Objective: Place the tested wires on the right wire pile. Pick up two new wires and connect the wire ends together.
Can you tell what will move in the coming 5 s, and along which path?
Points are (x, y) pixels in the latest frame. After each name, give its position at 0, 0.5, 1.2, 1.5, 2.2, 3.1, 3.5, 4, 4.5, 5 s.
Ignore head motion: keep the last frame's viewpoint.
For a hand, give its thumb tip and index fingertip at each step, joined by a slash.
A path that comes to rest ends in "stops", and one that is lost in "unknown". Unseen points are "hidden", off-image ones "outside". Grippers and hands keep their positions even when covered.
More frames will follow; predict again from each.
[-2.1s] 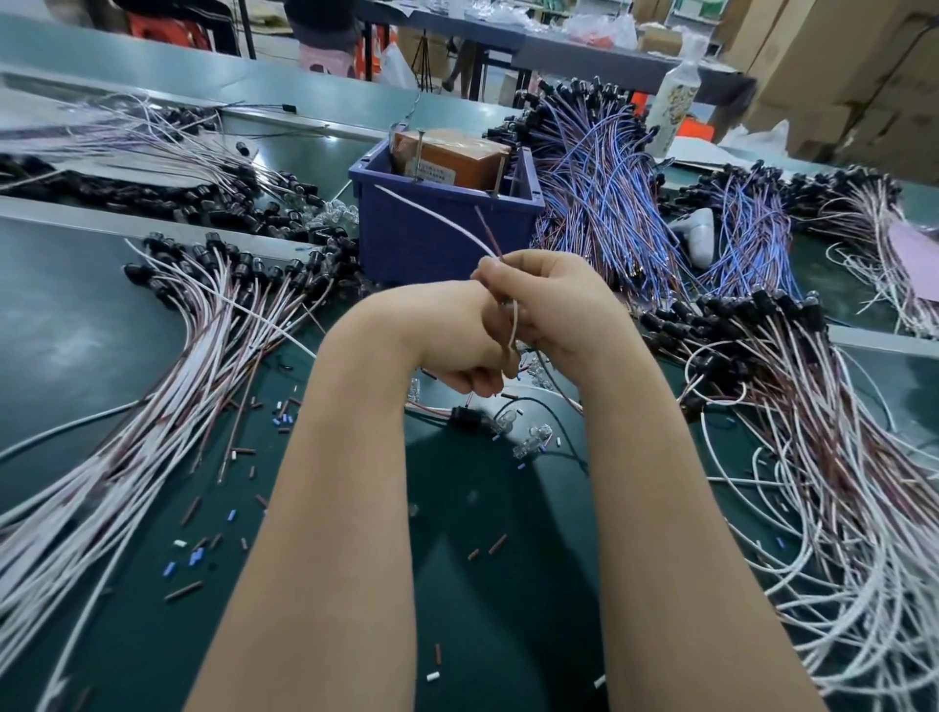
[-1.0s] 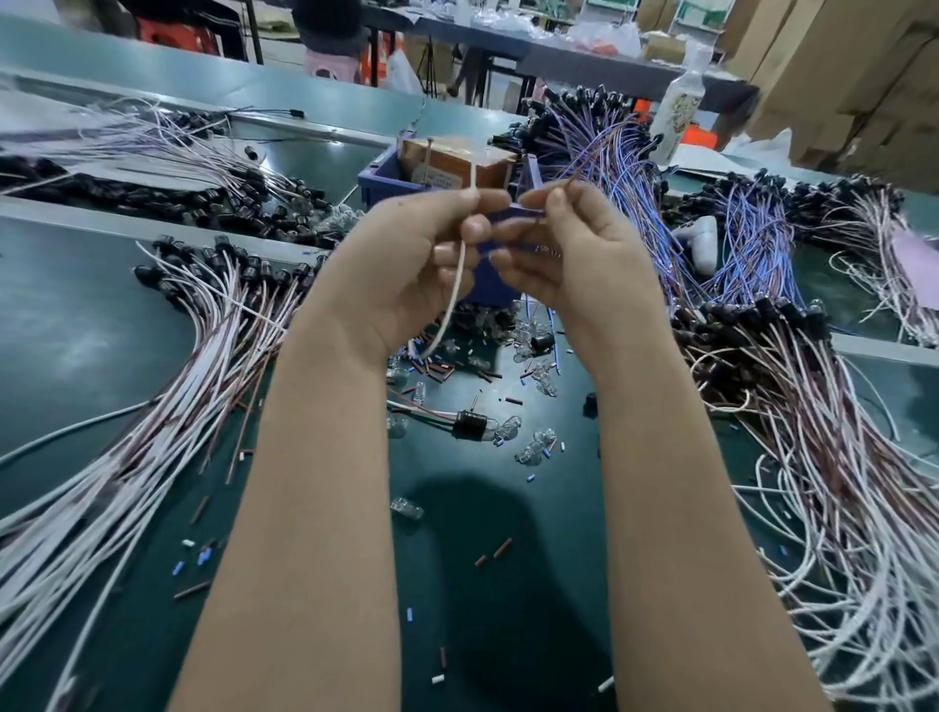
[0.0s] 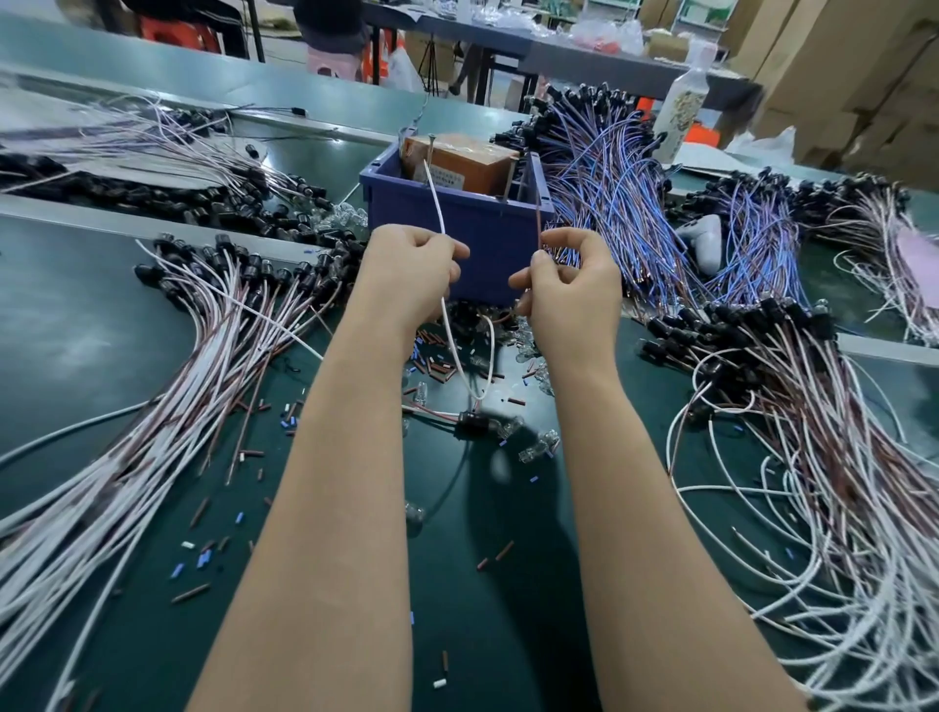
white and brown wire pair with black lamp socket: (487, 360) (492, 354) (491, 348) (472, 355) (612, 210) hidden hidden hidden hidden hidden
white and brown wire pair with black lamp socket: (439, 417) (439, 417) (439, 417) (439, 417) (439, 417) (439, 417) (439, 417) (437, 388) (477, 345) (493, 370)
left hand: (441, 255)/(472, 256) (442, 251)/(474, 255) (445, 255)/(479, 260) (444, 266)/(474, 275) (470, 276)/(461, 312) (914, 380)/(934, 377) (821, 307)/(850, 311) (431, 202)/(447, 192) (428, 229)/(434, 262) (496, 268)/(499, 266)
right hand: (543, 255)/(539, 241) (550, 259)/(537, 241) (535, 265)/(523, 229) (521, 266)/(506, 286) (612, 221)/(616, 229) (908, 472)/(898, 479) (859, 343)/(861, 348) (414, 400)/(431, 389) (478, 361)/(485, 366) (507, 261)/(492, 314)

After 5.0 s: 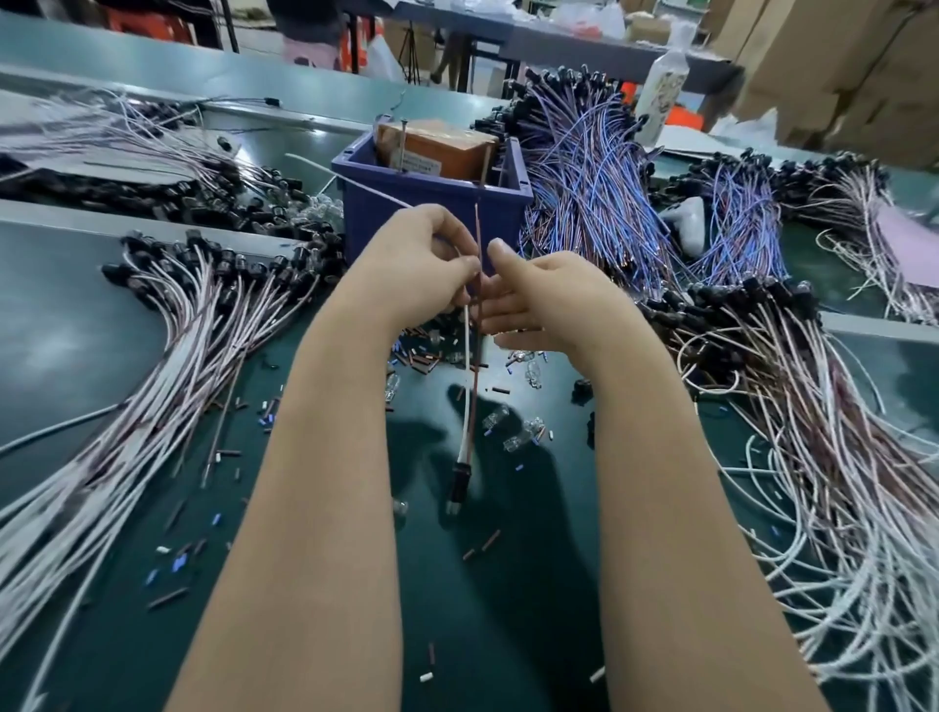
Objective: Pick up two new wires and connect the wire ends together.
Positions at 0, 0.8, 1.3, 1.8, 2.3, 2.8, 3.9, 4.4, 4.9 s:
white and brown wire pair with black lamp socket: (471, 360) (487, 379) (490, 373) (464, 353) (421, 348) (435, 346) (447, 348) stops
left hand: (473, 256)/(476, 253) (474, 348)/(485, 357) (419, 241)/(438, 277) (345, 110)/(387, 143) (413, 221)/(428, 240) (415, 249)/(431, 264) (386, 247)/(407, 264) (377, 245)/(386, 249) (364, 252)/(374, 261)
right hand: (484, 247)/(471, 302) (496, 239)/(466, 257) (461, 271)/(449, 299) (496, 176)/(459, 180) (499, 238)/(492, 234) (502, 256)/(503, 224) (487, 263)/(484, 230) stops

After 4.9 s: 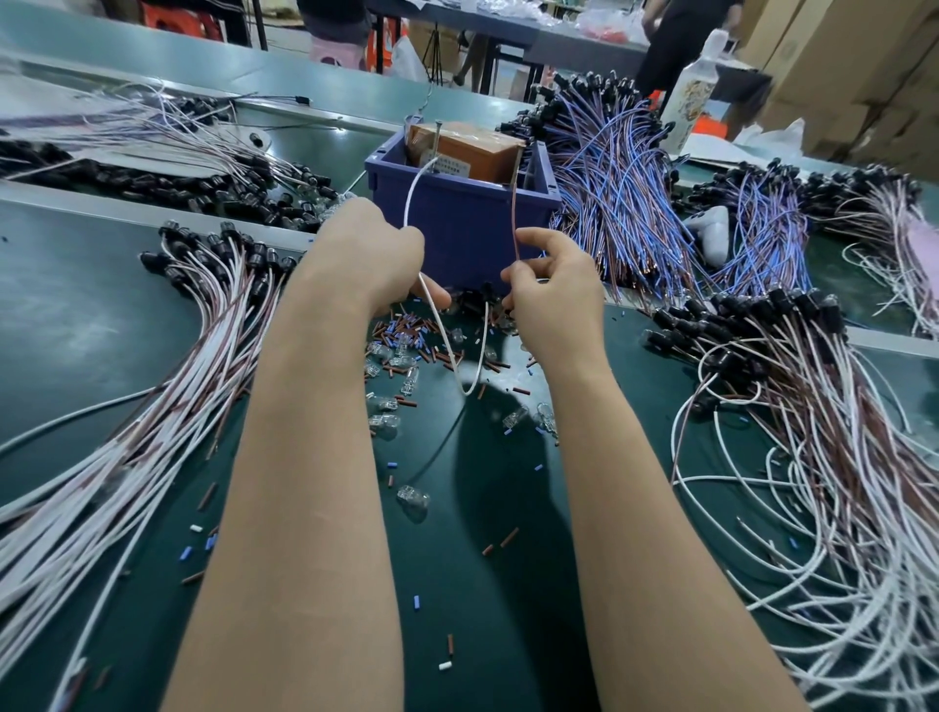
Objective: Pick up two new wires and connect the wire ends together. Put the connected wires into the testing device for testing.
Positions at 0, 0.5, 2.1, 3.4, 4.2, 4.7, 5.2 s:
white and brown wire pair with black lamp socket: (480, 345) (483, 341) (902, 431) hidden hidden hidden hidden
white and brown wire pair with black lamp socket: hidden hidden hidden hidden (556, 299) (486, 321) (524, 325)
left hand: (397, 248)/(405, 258) (394, 251)/(398, 266) outside (325, 137)/(331, 111) (533, 253)/(515, 280) (507, 229)/(506, 234) (420, 202)/(460, 226)
right hand: (518, 265)/(511, 232) (520, 266)/(513, 231) outside unknown

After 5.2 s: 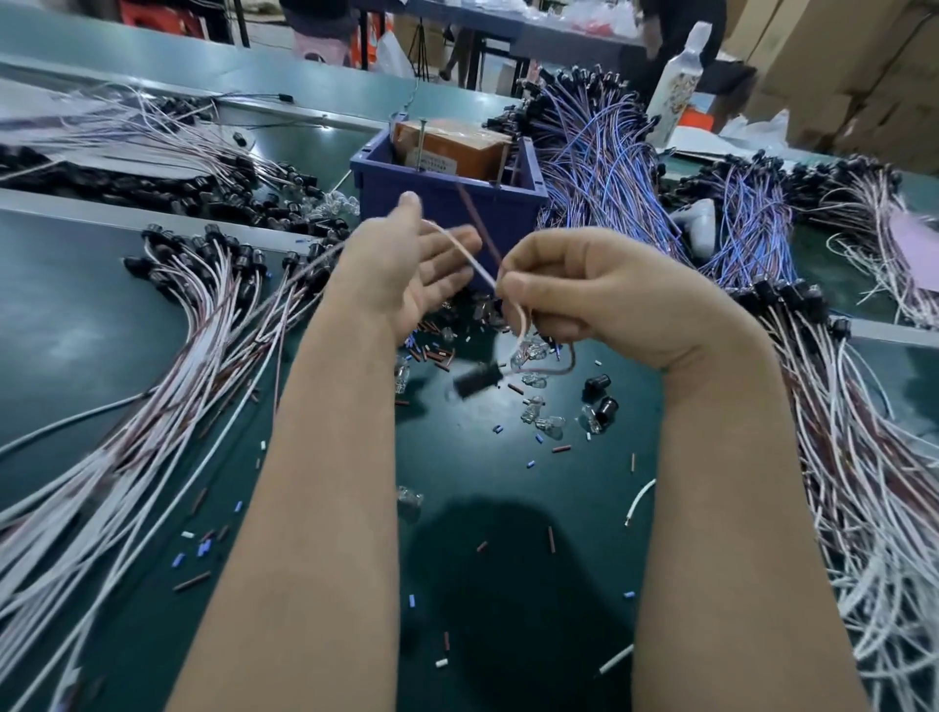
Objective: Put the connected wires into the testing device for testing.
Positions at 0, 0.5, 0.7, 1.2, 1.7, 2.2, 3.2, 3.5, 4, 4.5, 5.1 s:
white and brown wire pair with black lamp socket: (514, 323) (490, 320) (511, 333) (465, 344) (454, 350) (475, 359) (481, 357) (481, 357) (487, 357) stops
left hand: (407, 201)/(448, 225) (518, 293)/(522, 324) (530, 314)/(536, 355) (467, 215)/(494, 229) (428, 213)/(450, 242) (429, 217)/(455, 242) (427, 220)/(452, 243) (423, 203)/(451, 227) (422, 216)/(448, 237) (428, 219)/(454, 240) (430, 223)/(452, 242)
right hand: (499, 287)/(502, 294) (530, 224)/(536, 231) (525, 225)/(524, 235) (477, 250)/(479, 254) (500, 246)/(513, 219) (514, 244)/(504, 221) (516, 247)/(504, 221) (524, 247)/(512, 221) (514, 248)/(502, 219) stops

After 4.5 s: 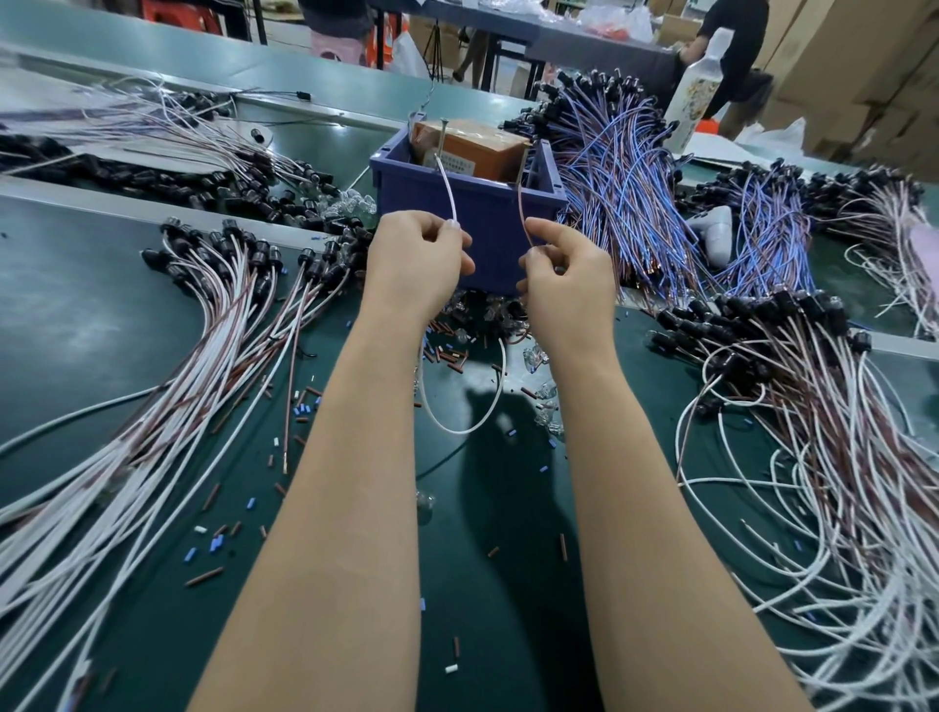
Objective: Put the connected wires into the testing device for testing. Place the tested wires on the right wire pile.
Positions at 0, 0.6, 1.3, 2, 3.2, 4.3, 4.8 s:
white and brown wire pair with black lamp socket: (503, 360) (503, 361) (490, 380) (477, 325) (409, 303) (456, 233) (475, 238)
left hand: (447, 221)/(473, 242) (448, 224)/(470, 244) (445, 293)/(464, 301) (513, 268)/(524, 281) (449, 193)/(445, 185) (492, 247)/(488, 225) (499, 256)/(505, 244)
right hand: (538, 250)/(524, 221) (532, 249)/(517, 218) (491, 307)/(496, 285) (515, 249)/(509, 264) (418, 359)/(444, 354) (516, 217)/(518, 210) (511, 226)/(508, 229)

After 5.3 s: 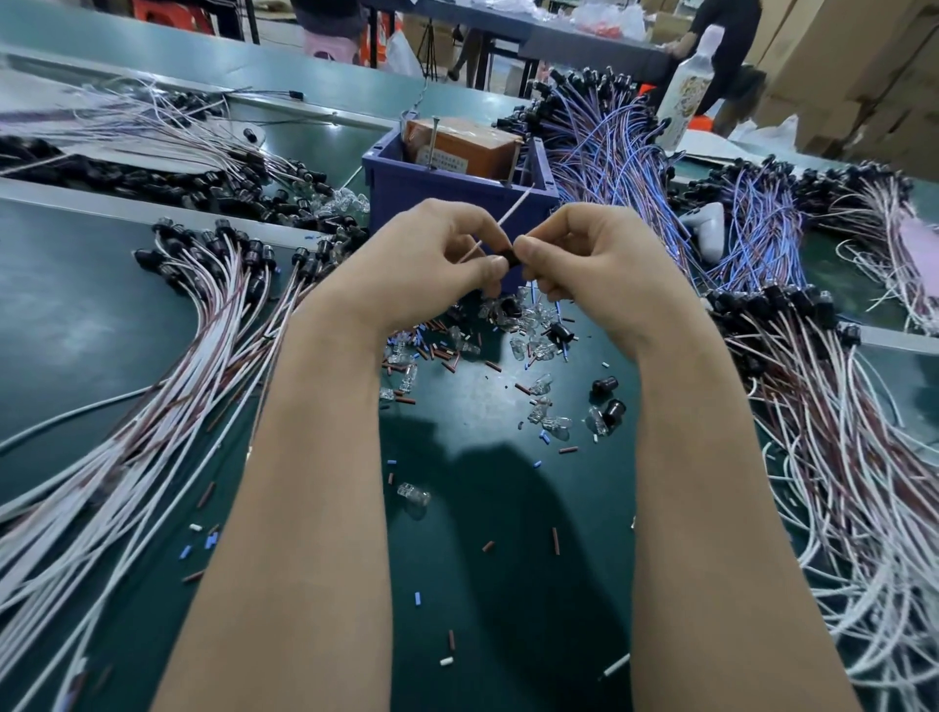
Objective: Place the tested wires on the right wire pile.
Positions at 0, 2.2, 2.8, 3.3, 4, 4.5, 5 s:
white and brown wire pair with black lamp socket: (491, 254) (452, 289) (464, 362) (478, 352) (486, 346) (486, 347) (501, 363)
small clear glass bulb: hidden (412, 207) hidden hidden (455, 307) (453, 307) (471, 268)
left hand: (508, 263)/(517, 265) (434, 227)/(440, 246) (402, 244)/(424, 211) (375, 190)/(378, 175) (395, 225)/(400, 205) (395, 227)/(400, 206) (405, 248)/(419, 250)
right hand: (513, 246)/(518, 257) (462, 112)/(448, 150) (523, 250)/(520, 226) (526, 239)/(523, 218) (524, 252)/(514, 204) (523, 246)/(508, 208) (481, 310)/(493, 318)

